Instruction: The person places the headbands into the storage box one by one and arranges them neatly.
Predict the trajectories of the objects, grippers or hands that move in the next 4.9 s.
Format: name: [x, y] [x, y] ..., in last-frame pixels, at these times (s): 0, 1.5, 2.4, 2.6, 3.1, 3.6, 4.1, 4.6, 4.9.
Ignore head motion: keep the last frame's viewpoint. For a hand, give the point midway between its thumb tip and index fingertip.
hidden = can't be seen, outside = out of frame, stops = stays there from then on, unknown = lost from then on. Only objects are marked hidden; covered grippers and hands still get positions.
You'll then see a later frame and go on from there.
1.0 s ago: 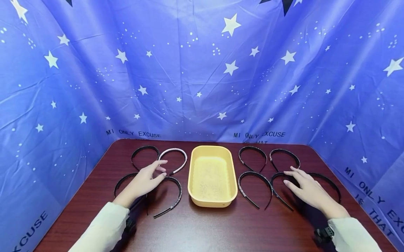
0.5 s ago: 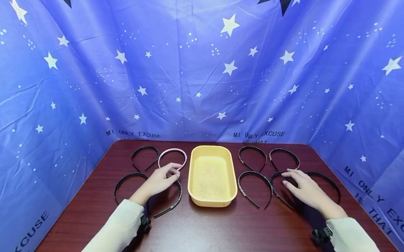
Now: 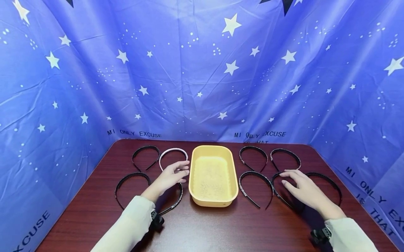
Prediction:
black toothed headband with silver trim: [256, 188] [256, 188] [255, 187] [256, 187] [257, 184] [258, 180] [255, 175] [244, 171] [239, 170]
right hand: [285, 180] [268, 177] [267, 177] [267, 176] [268, 173] [269, 168] [266, 163] [256, 159] [250, 157]

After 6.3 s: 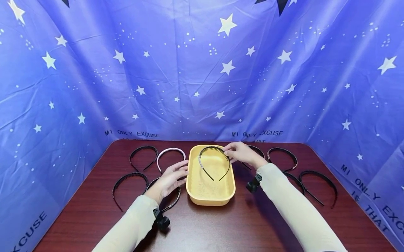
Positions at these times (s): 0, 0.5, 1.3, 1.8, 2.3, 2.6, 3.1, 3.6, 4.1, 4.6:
black toothed headband with silver trim: [214, 162] [208, 162] [206, 165] [207, 166] [210, 170] stops
right hand: [227, 152] [222, 153] [219, 156] [219, 156] [219, 155] [219, 155] [221, 153] [227, 152] [238, 155] [251, 156]

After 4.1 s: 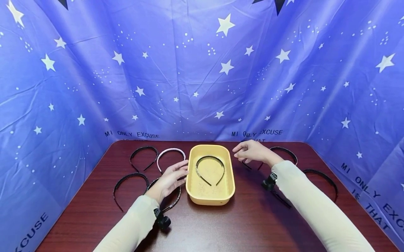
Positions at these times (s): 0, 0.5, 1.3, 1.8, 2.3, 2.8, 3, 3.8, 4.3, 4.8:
right hand: [238, 154] [251, 155] [274, 162] [288, 167] [297, 172] [300, 175] [298, 176] [296, 176] [296, 173] [295, 172]

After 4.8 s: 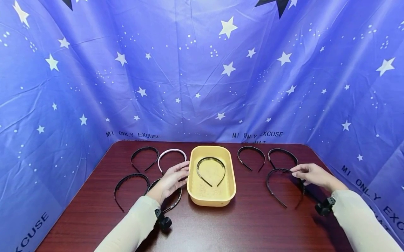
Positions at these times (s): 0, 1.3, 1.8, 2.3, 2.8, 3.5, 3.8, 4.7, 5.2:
black toothed headband: [285, 185] [258, 174] [245, 170] [232, 168] [223, 166] [214, 165] [212, 164] [211, 167] [210, 167]
right hand: [296, 174] [270, 162] [256, 158] [244, 157] [235, 155] [225, 152] [224, 152] [221, 156] [221, 156]

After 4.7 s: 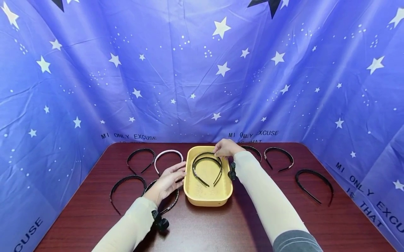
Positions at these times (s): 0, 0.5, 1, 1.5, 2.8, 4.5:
right hand: [218, 156] [217, 156] [217, 156] [218, 153] [242, 152] [312, 164]

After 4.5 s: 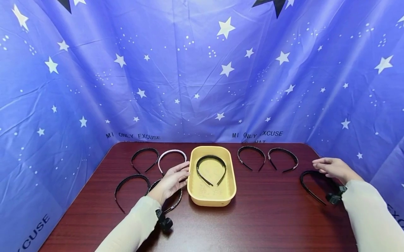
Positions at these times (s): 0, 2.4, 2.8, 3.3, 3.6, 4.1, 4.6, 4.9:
plain black headband: [319, 187] [312, 186] [310, 185] [308, 182] [305, 180] [298, 174] [285, 169] [277, 168]
right hand: [317, 165] [327, 178] [326, 175] [324, 174] [321, 172] [312, 166] [298, 161] [289, 158]

